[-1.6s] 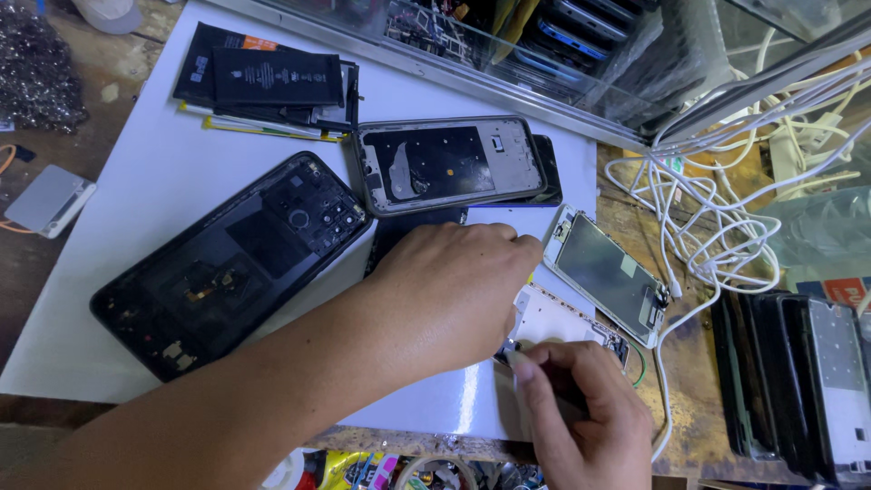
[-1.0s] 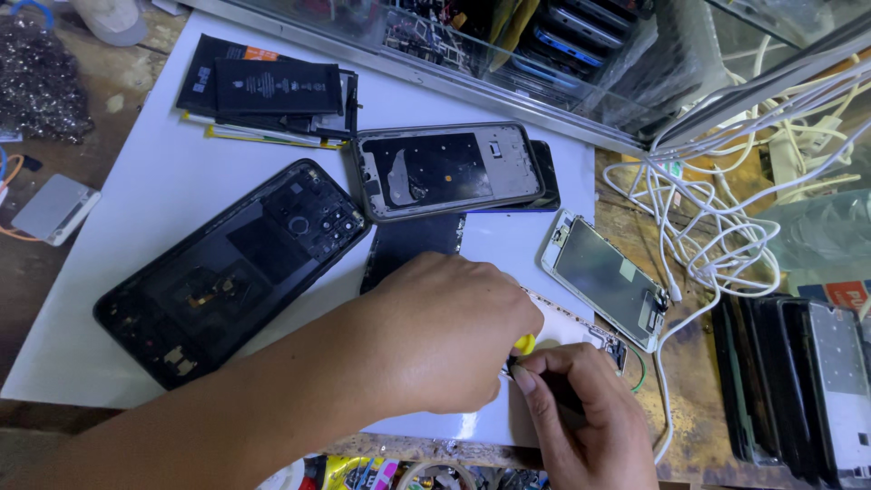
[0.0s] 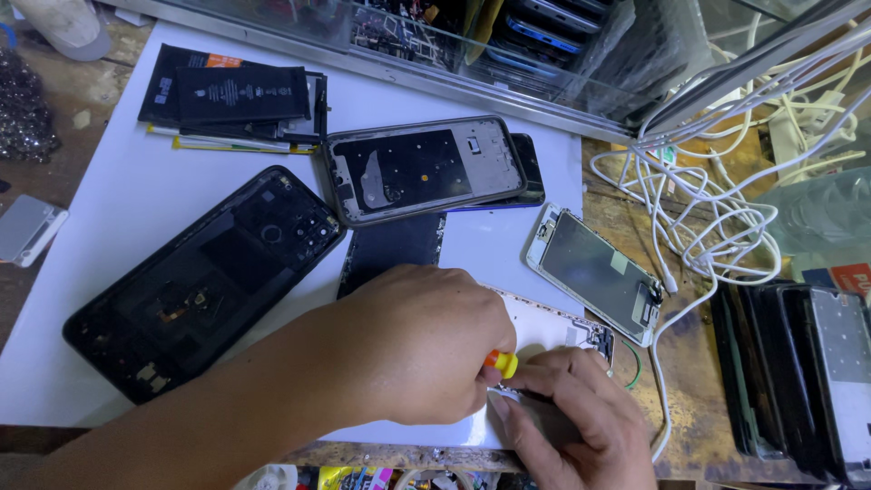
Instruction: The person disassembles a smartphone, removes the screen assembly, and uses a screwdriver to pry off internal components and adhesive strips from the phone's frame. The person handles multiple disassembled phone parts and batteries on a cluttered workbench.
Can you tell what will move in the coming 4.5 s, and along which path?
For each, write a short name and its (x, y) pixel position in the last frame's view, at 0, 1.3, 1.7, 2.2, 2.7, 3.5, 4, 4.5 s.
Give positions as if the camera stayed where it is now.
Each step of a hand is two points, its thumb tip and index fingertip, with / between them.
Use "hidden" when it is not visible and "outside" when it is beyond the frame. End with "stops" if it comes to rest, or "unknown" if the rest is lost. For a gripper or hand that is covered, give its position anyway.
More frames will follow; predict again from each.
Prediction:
orange screwdriver with yellow cap: (495, 362) hidden hidden (548, 287) (539, 283) (516, 250) (491, 284) (493, 282)
opened gold and silver phone frame: (544, 336) (558, 341) (558, 340) (560, 358) (535, 372) (518, 379) (516, 365) (514, 368)
left hand: (464, 389)/(477, 374) (633, 406)/(607, 338) (629, 403)/(590, 343) (578, 312)/(570, 236) (572, 315)/(557, 227) (538, 250)/(541, 186) (483, 346)/(469, 297) (502, 335)/(488, 287)
right hand: (504, 407)/(514, 380) (502, 445)/(507, 422) (508, 446)/(512, 421) (530, 417)/(547, 382) (516, 373)/(529, 344) (515, 342)/(510, 306) (496, 323)/(490, 301) (493, 324)/(486, 303)

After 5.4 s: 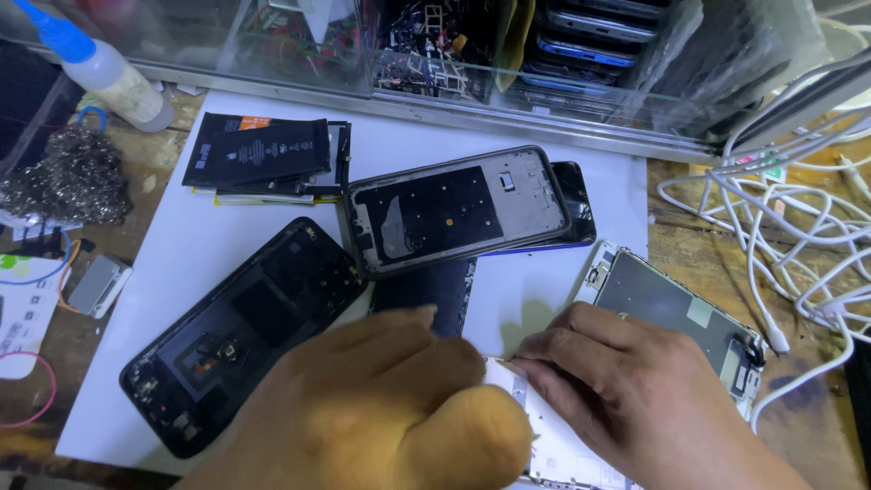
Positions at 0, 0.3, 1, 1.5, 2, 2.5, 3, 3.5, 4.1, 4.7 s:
orange screwdriver with yellow cap: hidden hidden (486, 434) (507, 453) (505, 430) (504, 376) (488, 347) (503, 358) hidden hidden
opened gold and silver phone frame: (561, 436) (576, 452) (577, 440) (574, 442) (570, 440) (569, 449) (568, 442) (569, 440) (577, 448) (579, 444)
left hand: (492, 463)/(480, 418) (531, 452)/(519, 435) (532, 429)/(482, 418) (524, 477)/(498, 445) (521, 442)/(507, 415) (542, 396)/(462, 344) (514, 364)/(453, 310) (530, 371)/(480, 325) (573, 392)/(540, 383) (573, 384)/(555, 361)
right hand: (530, 383)/(534, 366) (533, 384)/(533, 365) (538, 376)/(543, 361) (539, 378)/(544, 354) (536, 375)/(542, 358) (533, 420)/(532, 384) (540, 418)/(539, 378) (553, 403)/(523, 371) (554, 407)/(542, 383) (554, 400)/(543, 377)

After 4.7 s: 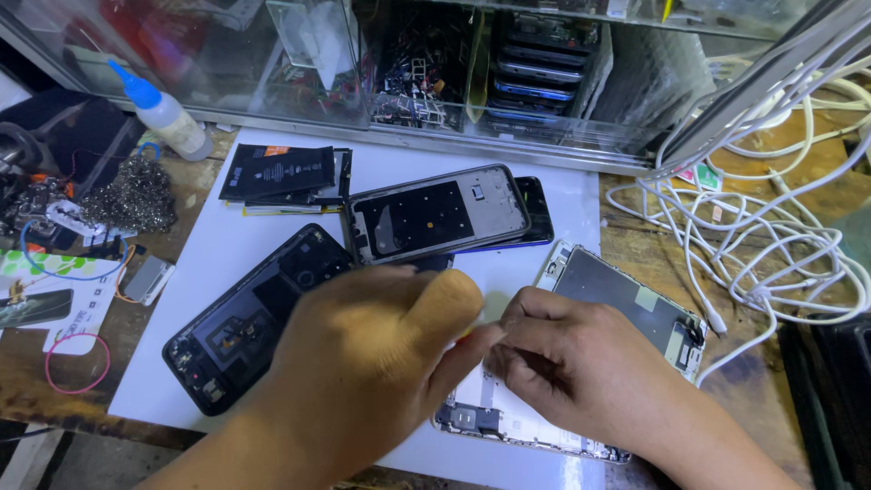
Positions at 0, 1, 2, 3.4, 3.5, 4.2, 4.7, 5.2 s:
orange screwdriver with yellow cap: hidden (458, 327) (452, 312) (408, 253) (403, 254) (400, 265) (436, 301) (438, 300)
opened gold and silver phone frame: (528, 408) (525, 407) (524, 409) (504, 397) (501, 394) (507, 401) stops
left hand: (495, 331)/(469, 303) (495, 330)/(455, 298) (478, 329)/(429, 276) (442, 262)/(380, 215) (444, 257)/(378, 208) (435, 261)/(379, 215) (467, 311)/(430, 261) (472, 312)/(428, 253)
right hand: (507, 371)/(499, 353) (498, 374)/(497, 363) (502, 376)/(488, 348) (511, 411)/(470, 372) (509, 408)/(470, 372) (499, 397)/(486, 369) (502, 400)/(507, 382) (510, 403)/(509, 373)

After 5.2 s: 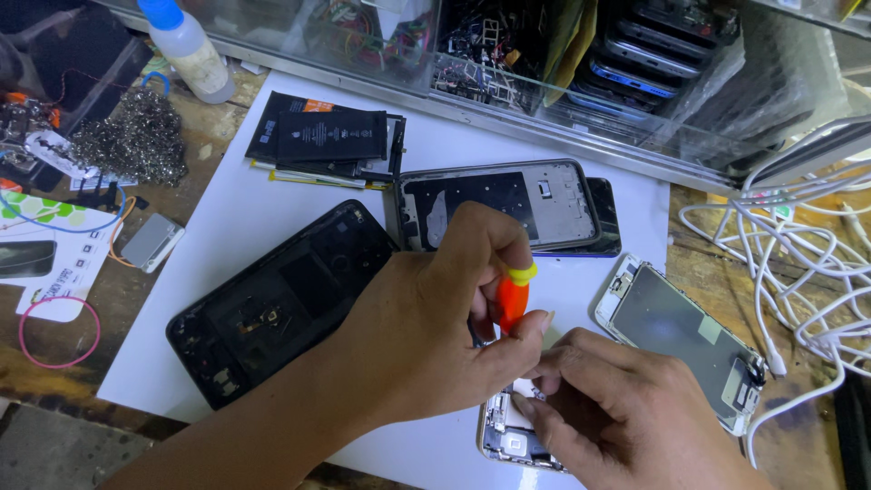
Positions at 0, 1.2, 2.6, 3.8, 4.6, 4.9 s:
orange screwdriver with yellow cap: (510, 308) (500, 288) (511, 310) (517, 327) stops
left hand: (547, 325)/(509, 251) (535, 301)/(493, 230) (544, 335)/(508, 254) (549, 354)/(524, 273) (545, 344)/(517, 270) (545, 346)/(519, 269)
right hand: (549, 417)/(549, 384) (553, 428)/(530, 393) (513, 435)/(516, 403) (545, 489)/(536, 420) (535, 479)/(539, 438) (535, 479)/(520, 430)

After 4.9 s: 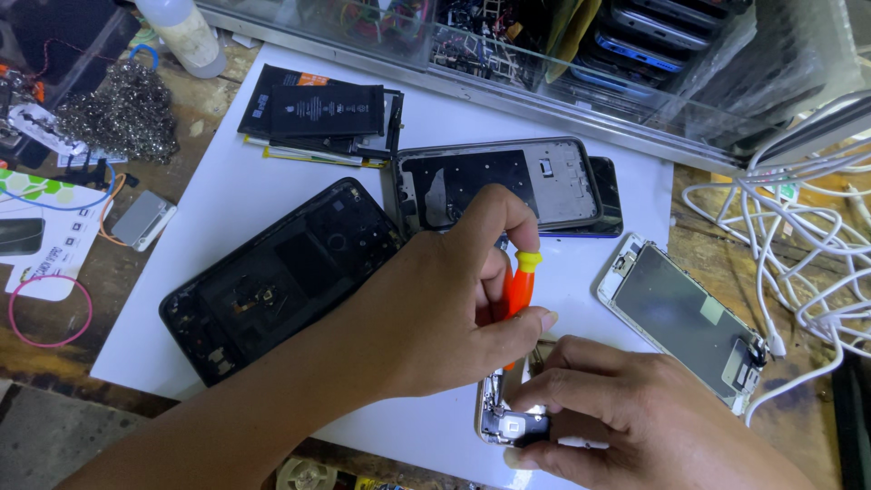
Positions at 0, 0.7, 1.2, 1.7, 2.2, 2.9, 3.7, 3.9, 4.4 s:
orange screwdriver with yellow cap: (519, 302) (512, 298) (514, 300) (493, 445) (494, 463) (504, 478) outside outside (487, 485)
left hand: (545, 327)/(520, 249) (540, 322)/(512, 241) (543, 324)/(516, 243) (506, 489)/(486, 461) outside/(476, 468) outside/(485, 456) outside/(498, 443) outside/(516, 465) outside/(484, 446)
right hand: (532, 461)/(518, 412) (530, 462)/(541, 425) (523, 462)/(558, 425) (528, 459)/(559, 420) (532, 461)/(554, 420) (529, 465)/(550, 416) (530, 466)/(551, 421) (532, 463)/(551, 418) (528, 466)/(546, 414)

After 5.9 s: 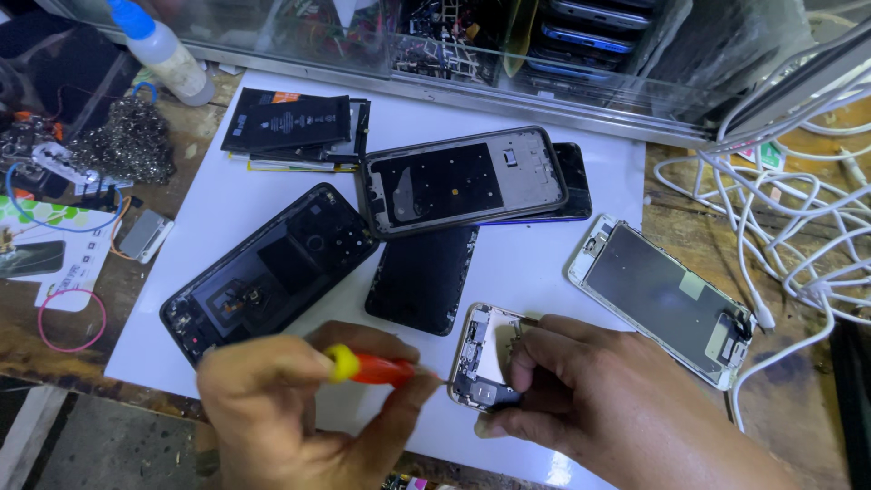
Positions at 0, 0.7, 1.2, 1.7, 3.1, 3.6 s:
orange screwdriver with yellow cap: (385, 372) (372, 367) (380, 383) (384, 399) (401, 366) (401, 366)
opened gold and silver phone frame: (525, 365) (524, 379) (545, 383) (557, 402) stops
left hand: (425, 375)/(330, 349) (392, 370)/(299, 337) (399, 383)/(315, 361) (404, 386)/(364, 370) outside outside
right hand: (494, 435)/(530, 391) (514, 450)/(529, 411) (543, 463)/(568, 423) (534, 479)/(541, 451) (542, 487)/(569, 453) outside/(608, 479)

